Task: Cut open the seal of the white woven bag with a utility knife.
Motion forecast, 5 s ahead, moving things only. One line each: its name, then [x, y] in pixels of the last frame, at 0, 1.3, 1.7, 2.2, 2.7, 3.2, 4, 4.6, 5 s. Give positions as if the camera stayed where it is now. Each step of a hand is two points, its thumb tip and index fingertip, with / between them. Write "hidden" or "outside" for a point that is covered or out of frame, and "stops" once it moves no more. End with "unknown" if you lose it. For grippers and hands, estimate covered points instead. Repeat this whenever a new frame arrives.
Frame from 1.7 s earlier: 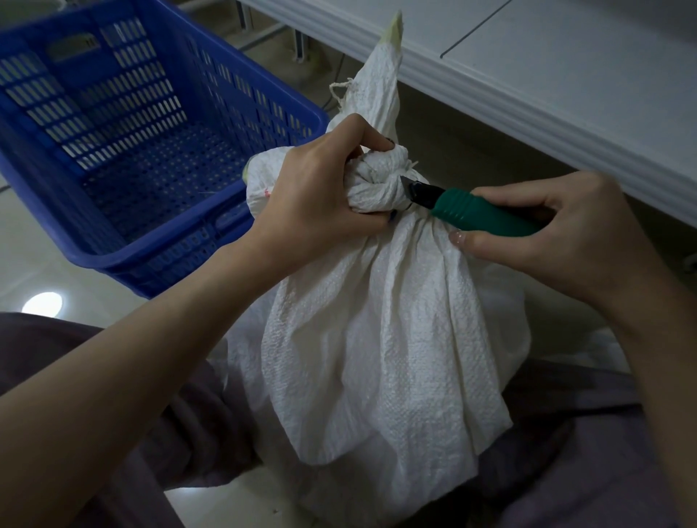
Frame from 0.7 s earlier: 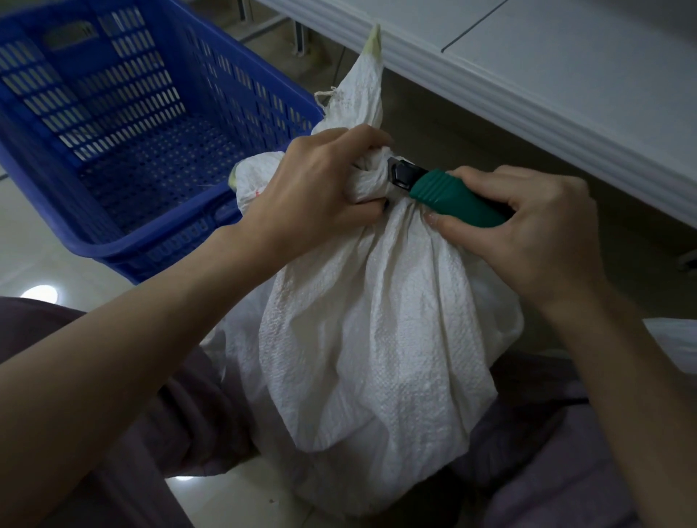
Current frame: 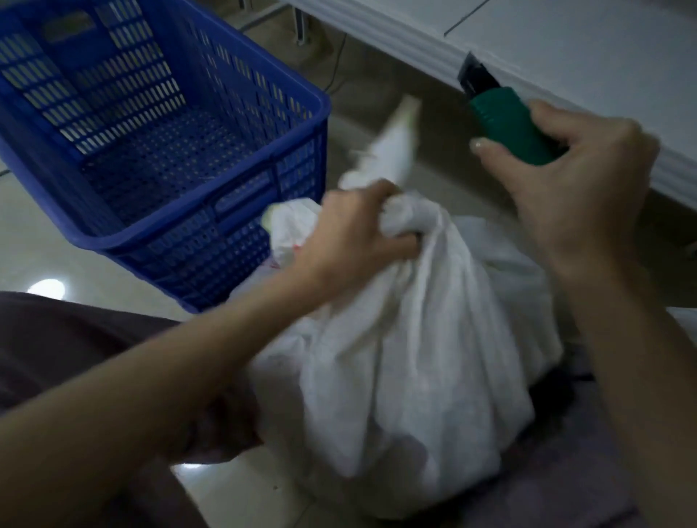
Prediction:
white woven bag: [397, 343] [390, 338] [384, 342] [379, 332] [377, 336] [377, 343] [357, 368] [389, 312] [375, 312]
green utility knife: [507, 120] [478, 189] [470, 189] [470, 185] [478, 173] [472, 177] [441, 213] [510, 162] [464, 156]
left hand: [423, 244]/[407, 209] [399, 232]/[406, 160] [393, 206]/[341, 182] [384, 169]/[392, 182] [330, 174]/[357, 172] [265, 272]/[270, 276] [325, 210]/[307, 239] [403, 155]/[368, 119] [356, 158]/[357, 129]
right hand: [479, 130]/[513, 101] [416, 177]/[450, 168] [418, 182]/[446, 163] [415, 187]/[428, 170] [402, 142]/[416, 156] [403, 177]/[429, 170] [364, 214]/[408, 212] [484, 120]/[468, 132] [407, 134]/[413, 153]

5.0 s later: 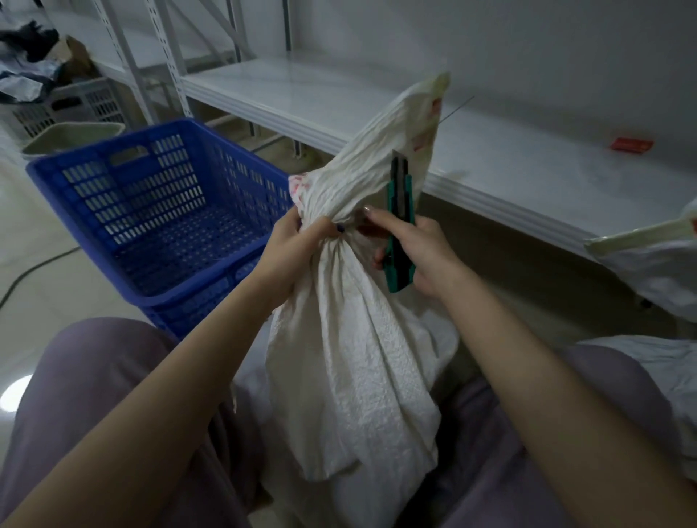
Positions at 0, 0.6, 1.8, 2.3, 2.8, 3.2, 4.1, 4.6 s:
white woven bag: [354, 327] [329, 309] [322, 281] [323, 321] [325, 358] [322, 364] [306, 297] [292, 325]
green utility knife: [400, 223] [379, 187] [550, 79] [605, 66] [462, 168] [432, 220] [546, 87] [476, 42]
left hand: [335, 226]/[336, 211] [307, 225]/[302, 217] [187, 91]/[191, 95] [165, 62]/[184, 102] [277, 219]/[257, 197] [288, 267]/[277, 208] [170, 162]/[176, 134] [356, 62]/[326, 99]
right hand: [365, 212]/[370, 223] [339, 199]/[362, 197] [497, 100]/[512, 93] [517, 86]/[548, 81] [412, 190]/[426, 188] [396, 146]/[394, 192] [497, 126]/[534, 104] [400, 93]/[428, 78]

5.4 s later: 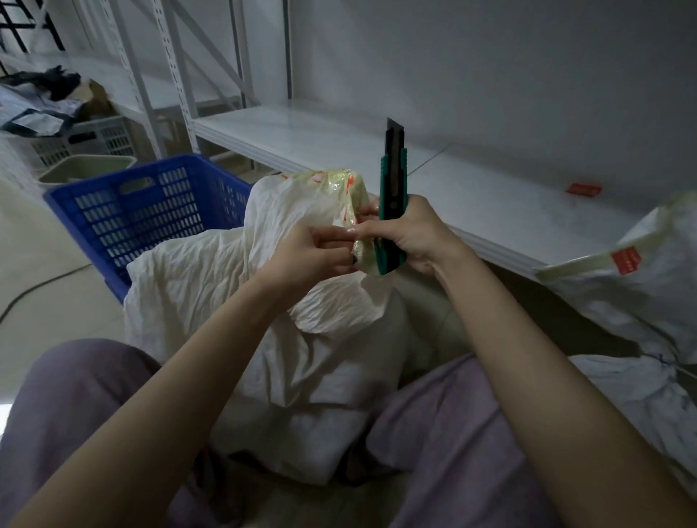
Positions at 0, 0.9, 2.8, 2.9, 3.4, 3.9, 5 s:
white woven bag: [294, 327] [290, 357] [394, 309] [395, 307] [392, 321] [369, 331] [336, 352]
green utility knife: [392, 196] [391, 156] [433, 340] [431, 331] [431, 296] [398, 279] [415, 266]
left hand: [350, 258]/[363, 242] [227, 289]/[226, 299] [354, 296]/[336, 293] [337, 322]/[311, 331] [420, 366]/[364, 346] [278, 345]/[268, 326] [295, 368]/[289, 355]
right hand: [351, 233]/[360, 215] [385, 186]/[383, 188] [414, 334]/[420, 354] [411, 326]/[418, 344] [415, 307]/[425, 314] [384, 295]/[401, 301] [392, 286]/[406, 284]

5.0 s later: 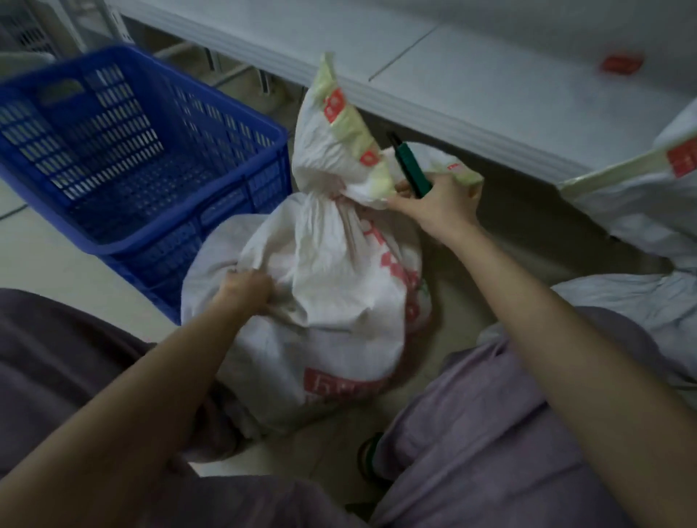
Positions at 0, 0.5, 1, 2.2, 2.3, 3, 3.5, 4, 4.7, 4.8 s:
white woven bag: [321, 278] [324, 299] [315, 308] [314, 278] [315, 280] [315, 290] [312, 293] [312, 297] stops
green utility knife: [411, 169] [445, 79] [455, 44] [386, 128] [389, 128] [402, 160] [355, 135] [351, 183] [363, 172] [360, 167]
left hand: [278, 297]/[271, 284] [314, 111]/[257, 35] [292, 106]/[262, 20] [295, 218]/[294, 200] [296, 222]/[295, 204] [282, 213]/[280, 189] [286, 204]/[284, 190] [270, 187]/[262, 178] [285, 191]/[285, 180] [287, 192]/[281, 178]
right hand: [383, 196]/[400, 192] [431, 115]/[432, 97] [457, 104]/[452, 77] [372, 148]/[375, 142] [376, 149]/[378, 143] [390, 185]/[391, 173] [328, 180]/[342, 174] [326, 224]/[329, 208] [329, 210]/[362, 203] [333, 214]/[361, 198]

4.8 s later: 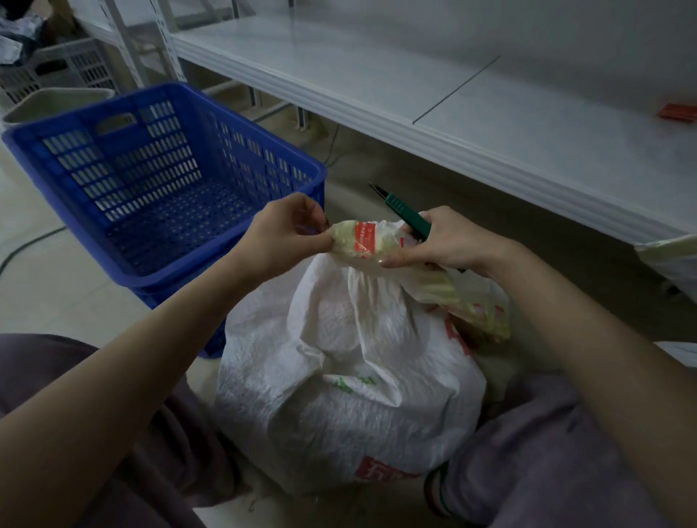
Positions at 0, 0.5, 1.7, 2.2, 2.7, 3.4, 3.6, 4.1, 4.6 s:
green utility knife: [411, 219] [416, 216] [371, 261] [365, 273] [378, 273] [372, 265] [368, 267] [374, 270] [379, 270]
left hand: [330, 240]/[326, 225] [328, 227]/[324, 222] [321, 242]/[319, 245] [316, 244]/[313, 243] [320, 248]/[314, 243] [322, 243]/[311, 247] [321, 241]/[310, 246] [319, 240]/[309, 241] [313, 239]/[305, 238]
right hand: [379, 266]/[409, 251] [403, 237]/[408, 213] [364, 270]/[378, 260] [365, 273]/[376, 263] [371, 276]/[384, 267] [366, 269]/[378, 259] [365, 267]/[376, 258] [369, 273]/[381, 264] [371, 275]/[382, 264]

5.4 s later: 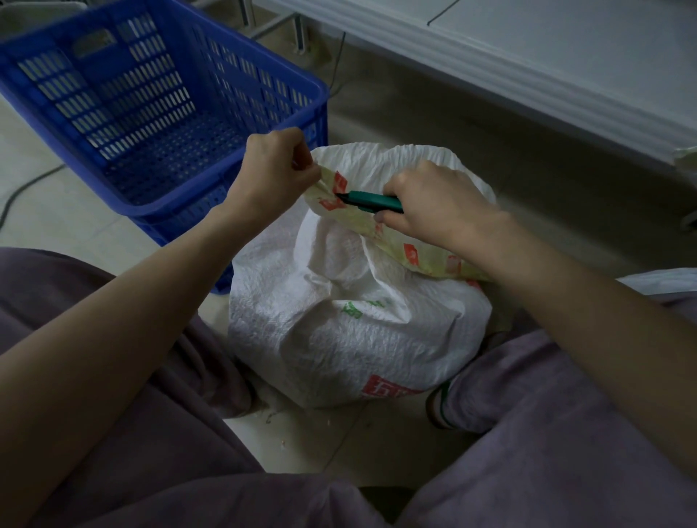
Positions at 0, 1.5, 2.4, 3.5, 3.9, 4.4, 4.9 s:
green utility knife: [377, 202] [386, 221] [386, 171] [382, 134] [384, 128] [420, 189] [433, 198]
left hand: [311, 160]/[305, 159] [285, 143]/[282, 144] [292, 154]/[304, 163] [289, 158]/[304, 156] [338, 186]/[338, 169] [326, 158]/[327, 153] [337, 165]/[350, 160]
right hand: [372, 206]/[386, 197] [386, 225]/[398, 214] [356, 205]/[375, 189] [337, 163]/[368, 160] [342, 158]/[372, 153] [415, 202]/[424, 205] [426, 211]/[437, 216]

